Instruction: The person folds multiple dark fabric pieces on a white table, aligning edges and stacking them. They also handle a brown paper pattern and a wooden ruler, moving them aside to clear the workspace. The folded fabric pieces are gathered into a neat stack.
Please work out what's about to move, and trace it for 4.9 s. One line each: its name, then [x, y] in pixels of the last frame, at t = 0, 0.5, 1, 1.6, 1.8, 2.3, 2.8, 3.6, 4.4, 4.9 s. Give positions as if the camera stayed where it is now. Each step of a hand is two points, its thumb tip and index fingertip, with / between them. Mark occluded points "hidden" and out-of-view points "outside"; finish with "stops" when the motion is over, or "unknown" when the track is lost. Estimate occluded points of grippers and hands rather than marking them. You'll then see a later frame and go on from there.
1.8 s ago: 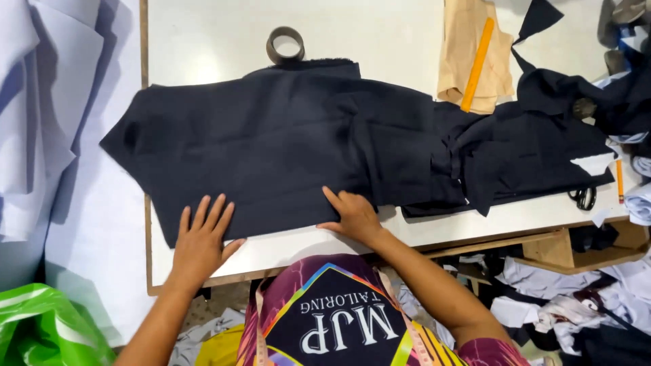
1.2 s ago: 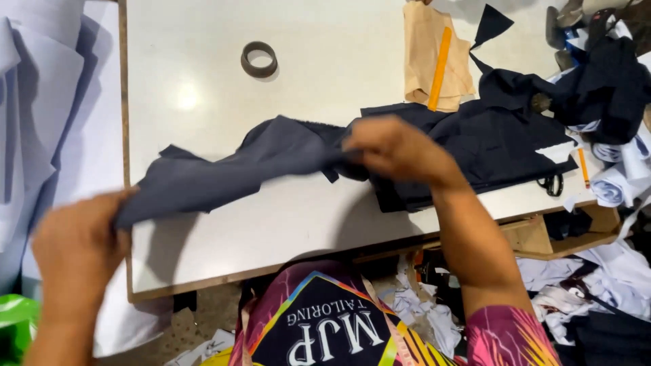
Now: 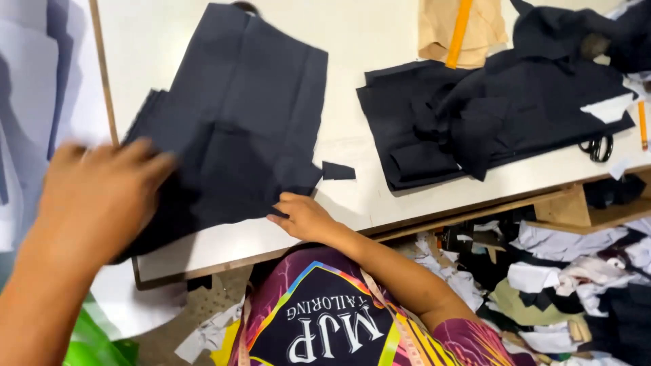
dark fabric piece with frayed edge: [234, 137] [247, 116] [249, 173] [266, 123] [272, 131] [233, 132] [284, 151] [513, 68] [397, 115] [364, 126]
dark fabric stack with white strip: [488, 117] [488, 117] [488, 117] [488, 117] [488, 117] [488, 117] [488, 117] [576, 96] [449, 126] [422, 140]
small dark fabric scrap: [339, 171] [339, 171] [339, 171] [339, 171] [363, 213] hidden hidden [377, 227] stops
left hand: [145, 185]/[160, 171] [264, 199]/[270, 157] [203, 248]/[205, 224] [294, 217]/[310, 169] [296, 204]/[305, 187] [193, 175]/[171, 168] [247, 178]/[238, 187] [511, 69]/[503, 52] [410, 139]/[413, 114] [398, 140]/[396, 116]
right hand: [269, 216]/[282, 219] [318, 215]/[327, 187] [313, 238]/[318, 241] [383, 189]/[384, 183] [368, 217]/[370, 203] [286, 179]/[290, 148] [316, 237]/[303, 212] [505, 160]/[504, 150] [548, 165]/[545, 157] [554, 103]/[553, 96]

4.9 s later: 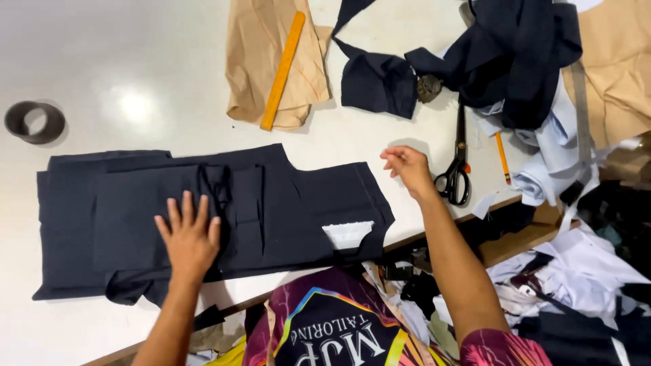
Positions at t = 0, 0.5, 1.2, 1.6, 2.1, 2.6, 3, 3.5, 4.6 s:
dark fabric piece with frayed edge: [163, 217] [148, 217] [148, 217] hidden hidden hidden hidden hidden hidden
dark fabric stack with white strip: [239, 219] [225, 217] [202, 212] [127, 225] [143, 222] [131, 237] [132, 227] [121, 223] [158, 225]
left hand: [215, 221]/[205, 198] [276, 249]/[269, 234] [264, 238]/[266, 229] [156, 266]/[163, 267] [169, 239]/[147, 220] [198, 303]/[168, 271] [155, 282]/[155, 256] [136, 266]/[115, 241] [162, 256]/[120, 235]
right hand: [388, 156]/[387, 149] [380, 155]/[380, 146] [305, 162]/[308, 157] [174, 186]/[153, 173] [236, 228]/[200, 229] [186, 261]/[195, 255] [160, 262]/[157, 235] [159, 265]/[145, 227] [172, 240]/[182, 231]

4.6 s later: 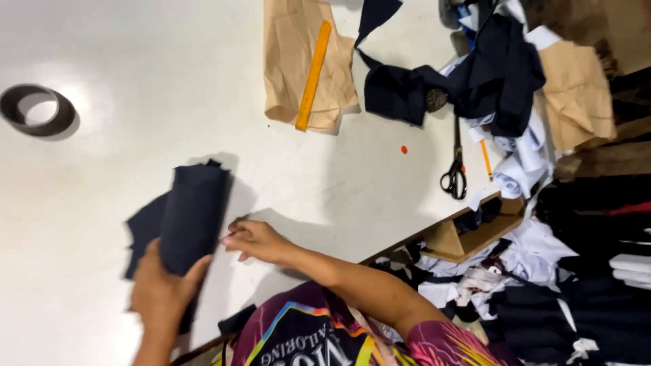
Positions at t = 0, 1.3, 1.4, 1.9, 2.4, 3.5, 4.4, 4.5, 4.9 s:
dark fabric stack with white strip: [190, 229] [155, 238] [146, 242] [196, 242] [165, 259] [93, 267] [132, 222] [154, 228] [167, 241]
brown paper pattern: [308, 66] [294, 64] [296, 61] [226, 84] [212, 98] [307, 103] stops
wooden ruler: [313, 76] [313, 76] [313, 76] [313, 76] [313, 76] [237, 177] [414, 117] stops
left hand: [209, 260]/[156, 241] [179, 258]/[173, 268] [168, 260]/[153, 255] [208, 258]/[202, 257] [173, 272]/[172, 269] [116, 291]/[111, 281] [196, 267]/[154, 238] [210, 262]/[182, 243] [168, 248]/[156, 252]
right hand: [225, 241]/[225, 233] [335, 90]/[347, 73] [331, 87]/[340, 68] [173, 101]/[148, 66] [202, 156]/[199, 102] [287, 211]/[281, 205] [375, 170]/[387, 151] [325, 192]/[329, 175] [191, 250]/[186, 226]

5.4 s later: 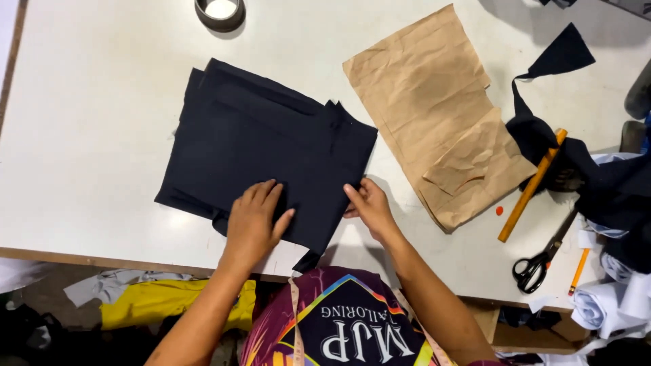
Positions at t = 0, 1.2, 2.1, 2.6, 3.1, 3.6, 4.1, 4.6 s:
dark fabric piece with frayed edge: hidden [290, 166] [290, 166] [290, 166] [267, 170] [256, 167] [239, 166] [239, 166]
dark fabric stack with white strip: [270, 153] [340, 183] [352, 196] [343, 190] [324, 198] [327, 196] stops
brown paper pattern: [435, 117] [435, 117] [435, 117] [435, 117] [435, 117] [473, 129] [454, 102] [442, 94]
left hand: [291, 211]/[281, 186] [397, 281]/[406, 261] [232, 170]/[224, 154] [402, 243]/[419, 220] [287, 198]/[280, 166] [312, 194]/[305, 166] [413, 194]/[418, 169] [437, 163]/[436, 145]
right hand: [346, 186]/[349, 183] [425, 185]/[400, 177] [479, 233]/[470, 232] [512, 246]/[475, 228] [505, 212]/[499, 209] [548, 180]/[574, 174] [501, 84]/[504, 76] [499, 141]/[513, 135]

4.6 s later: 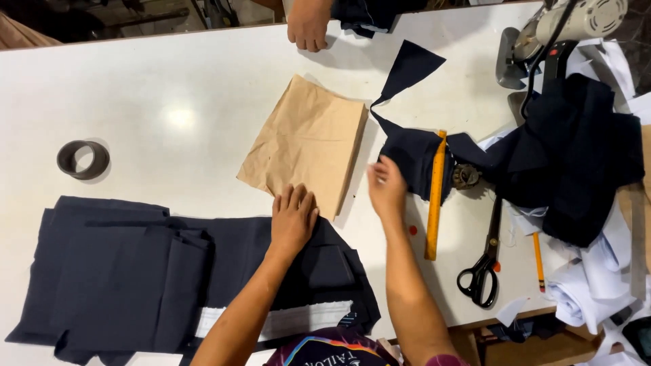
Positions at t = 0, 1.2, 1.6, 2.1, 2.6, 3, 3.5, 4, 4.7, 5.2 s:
dark fabric stack with white strip: [229, 280] [229, 280] [229, 280] [229, 280] [229, 280] [229, 280] [229, 280] [208, 299] [128, 287] [118, 285]
brown paper pattern: [305, 145] [301, 162] [304, 271] [276, 237] [290, 238] [277, 252] [210, 261] [193, 267] [208, 343] [209, 338]
left hand: [318, 209]/[312, 193] [193, 310]/[195, 297] [280, 352]/[279, 326] [235, 290]/[248, 282] [258, 255]/[246, 242] [252, 290]/[242, 253] [183, 294]/[180, 282] [203, 303]/[182, 275] [196, 310]/[179, 287] [143, 290]/[112, 281]
right hand: [370, 167]/[382, 156] [313, 175]/[308, 165] [347, 274]/[351, 266] [285, 265]/[288, 246] [312, 252]/[325, 238] [295, 256]/[291, 240] [337, 263]/[353, 248] [303, 284]/[306, 276] [115, 244]/[133, 248] [110, 241]/[124, 251]

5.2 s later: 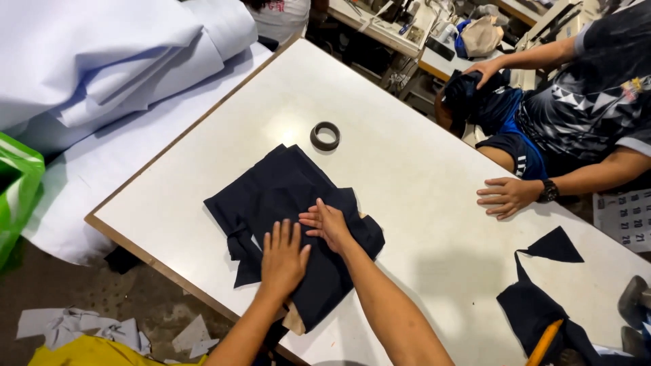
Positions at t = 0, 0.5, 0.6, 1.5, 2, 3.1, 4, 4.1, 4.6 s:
dark fabric stack with white strip: [295, 229] [302, 244] [303, 241] [298, 221] [298, 216] [299, 213] [312, 239] [329, 252] [416, 299]
brown paper pattern: [294, 320] [256, 328] [255, 326] hidden hidden hidden hidden hidden hidden
left hand: [309, 247]/[297, 224] [297, 265]/[299, 236] [298, 265]/[301, 237] [302, 283]/[296, 261] [284, 270]/[293, 254] [283, 255]/[290, 231] [296, 270]/[286, 232] [313, 285]/[301, 248] [396, 337]/[384, 292]
right hand: [318, 199]/[308, 210] [333, 315]/[320, 282] [337, 298]/[318, 284] [311, 306]/[309, 268] [309, 268]/[305, 261] [303, 272]/[309, 231] [323, 279]/[317, 270] [325, 274]/[320, 285] [416, 328]/[419, 294]

